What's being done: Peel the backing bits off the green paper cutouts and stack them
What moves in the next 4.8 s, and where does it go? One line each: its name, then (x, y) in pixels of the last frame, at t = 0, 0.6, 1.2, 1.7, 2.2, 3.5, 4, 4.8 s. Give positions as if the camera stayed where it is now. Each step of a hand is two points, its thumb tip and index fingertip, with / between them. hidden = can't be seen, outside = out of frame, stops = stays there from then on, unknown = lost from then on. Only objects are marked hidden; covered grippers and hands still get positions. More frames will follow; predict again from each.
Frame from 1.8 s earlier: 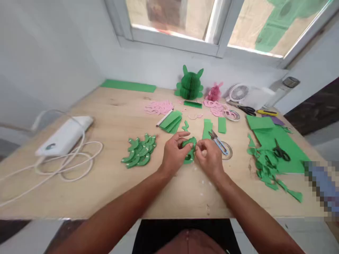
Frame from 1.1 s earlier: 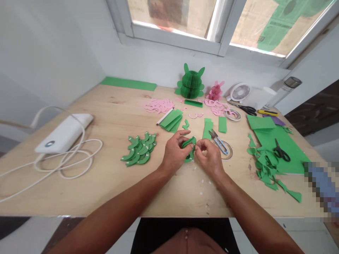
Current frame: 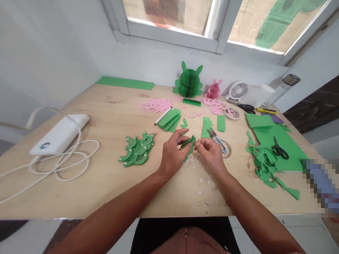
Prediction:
right hand: (196, 144)/(196, 148) (194, 145)/(196, 146) (195, 146)/(196, 147) (194, 145)/(196, 147) (195, 145)/(197, 147) (203, 140)/(201, 142) (191, 149)/(193, 151) (193, 146)/(194, 146)

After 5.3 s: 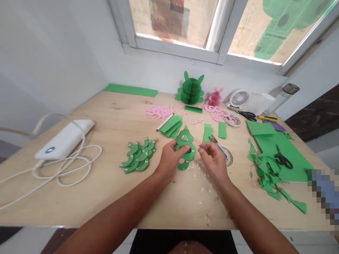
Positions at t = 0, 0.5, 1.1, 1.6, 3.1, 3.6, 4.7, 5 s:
right hand: (200, 150)/(200, 149) (197, 155)/(197, 156) (195, 152)/(197, 156) (196, 154)/(196, 156) (196, 154)/(196, 157) (197, 154)/(197, 157) (203, 155)/(197, 147) (196, 155)/(195, 151)

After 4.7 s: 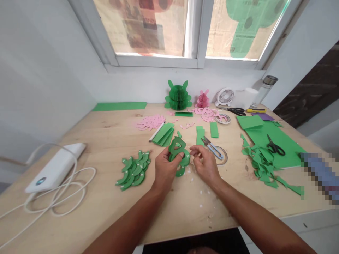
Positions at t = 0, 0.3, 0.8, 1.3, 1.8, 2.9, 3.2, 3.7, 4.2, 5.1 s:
green paper cutout with holes: (180, 154) (179, 154) (179, 154) (179, 154) (180, 154) (179, 154) (179, 154) (183, 152) (181, 153) (187, 155)
left hand: (185, 153)/(180, 149) (185, 154)/(180, 149) (184, 153)/(180, 149) (185, 153)/(181, 149) (185, 154)/(181, 149) (185, 153)/(180, 149) (185, 154)/(181, 149) (176, 146)/(182, 144) (184, 150)/(180, 143) (192, 160)/(189, 150)
right hand: (196, 157)/(189, 150) (189, 158)/(188, 155) (192, 156)/(190, 153) (190, 157)/(189, 155) (192, 156)/(189, 156) (196, 151)/(195, 153) (190, 155)/(188, 155) (190, 153)/(192, 152) (188, 157)/(189, 155) (189, 157)/(189, 157)

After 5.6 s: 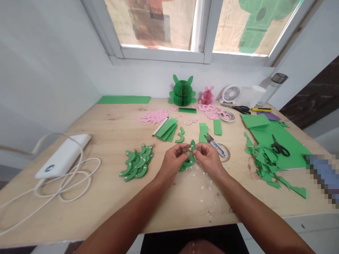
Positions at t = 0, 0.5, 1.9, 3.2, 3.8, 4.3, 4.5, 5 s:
left hand: (192, 153)/(190, 147) (195, 155)/(193, 150) (196, 161)/(192, 144) (196, 158)/(194, 145) (192, 151)/(191, 146) (193, 151)/(192, 149) (192, 151)/(191, 150) (192, 153)/(192, 153)
right hand: (193, 152)/(193, 153) (195, 149)/(194, 151) (196, 146)/(198, 151) (197, 145)/(199, 150) (193, 151)/(195, 152) stops

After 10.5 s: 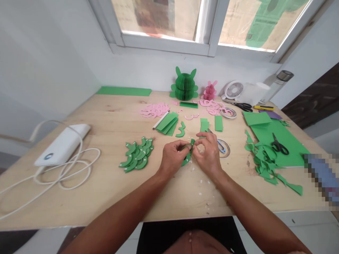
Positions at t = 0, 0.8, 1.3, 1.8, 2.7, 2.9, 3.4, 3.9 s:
left hand: (191, 148)/(192, 147) (193, 145)/(190, 140) (191, 144)/(191, 144) stops

